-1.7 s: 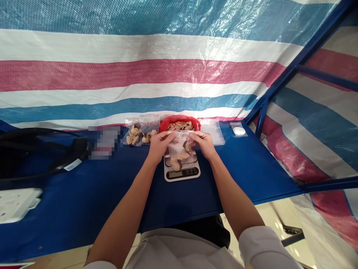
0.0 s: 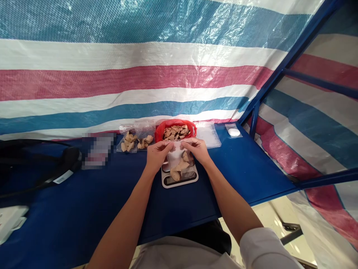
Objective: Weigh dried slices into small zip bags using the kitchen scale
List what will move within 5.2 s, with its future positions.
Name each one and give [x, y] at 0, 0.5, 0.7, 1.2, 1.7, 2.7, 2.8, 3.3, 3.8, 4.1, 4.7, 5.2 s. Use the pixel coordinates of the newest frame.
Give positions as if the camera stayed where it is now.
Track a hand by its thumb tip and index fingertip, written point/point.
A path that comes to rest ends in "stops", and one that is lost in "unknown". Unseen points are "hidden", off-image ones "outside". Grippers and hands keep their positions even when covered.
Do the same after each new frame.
clear zip bag of dried slices: [178, 162] [178, 163] [178, 162] [177, 163] [177, 163] [177, 161] [177, 160] [165, 152] [151, 135] [145, 137] [144, 142] [145, 140]
left hand: [174, 144]/[173, 149] [176, 145]/[176, 146] [174, 144]/[174, 146] [177, 146]/[176, 146] [174, 144]/[175, 145] [171, 143]/[172, 145] [171, 143]/[172, 144] [154, 135]/[157, 136] [133, 142]/[136, 136] [132, 143]/[135, 135] stops
right hand: [182, 142]/[182, 146] [181, 144]/[180, 147] [184, 142]/[183, 145] [181, 145]/[180, 148] [181, 144]/[180, 147] [184, 140]/[184, 144] [184, 140]/[184, 144] [169, 147]/[169, 144] [154, 129]/[154, 129] [148, 130]/[146, 129] [142, 151]/[135, 144] [144, 146]/[138, 143]

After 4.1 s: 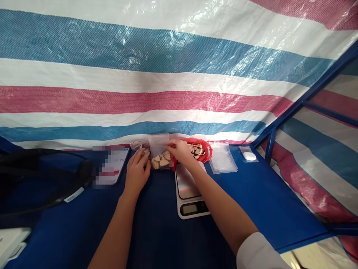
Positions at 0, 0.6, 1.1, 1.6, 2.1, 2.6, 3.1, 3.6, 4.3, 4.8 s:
clear zip bag of dried slices: [161, 153] [161, 159] [161, 157] [162, 155] [162, 155] [162, 155] [162, 155] [162, 155] [162, 155] [173, 160]
left hand: [149, 160]/[152, 152] [146, 160]/[152, 153] [147, 160]/[151, 152] [167, 171]/[169, 163] [170, 183]/[171, 172] [171, 182]/[170, 170] [171, 182]/[171, 171] [168, 163]/[168, 156] [164, 155]/[165, 148] [173, 162]/[176, 157]
right hand: [166, 148]/[164, 146] [159, 169]/[153, 162] [162, 165]/[155, 160] [209, 173]/[205, 168] [214, 180]/[209, 171] [213, 181]/[209, 171] [213, 181]/[209, 171] [213, 172]/[208, 165] [213, 169]/[207, 164] [204, 163]/[197, 155]

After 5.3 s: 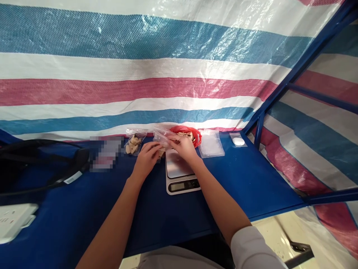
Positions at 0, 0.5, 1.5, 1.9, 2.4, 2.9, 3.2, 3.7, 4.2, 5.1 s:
left hand: [159, 150]/[164, 146] [162, 135]/[161, 144] [167, 138]/[166, 142] [166, 138]/[165, 142] [169, 139]/[167, 144] [168, 141]/[167, 146] [168, 142]/[166, 146] [166, 141]/[163, 145] [163, 142]/[161, 146] [167, 149]/[164, 149]
right hand: [169, 141]/[165, 138] [168, 141]/[164, 141] [166, 142]/[165, 142] [167, 140]/[167, 138] [168, 143]/[170, 148] [171, 144]/[174, 149] [173, 142]/[176, 147] [169, 140]/[171, 143] unknown

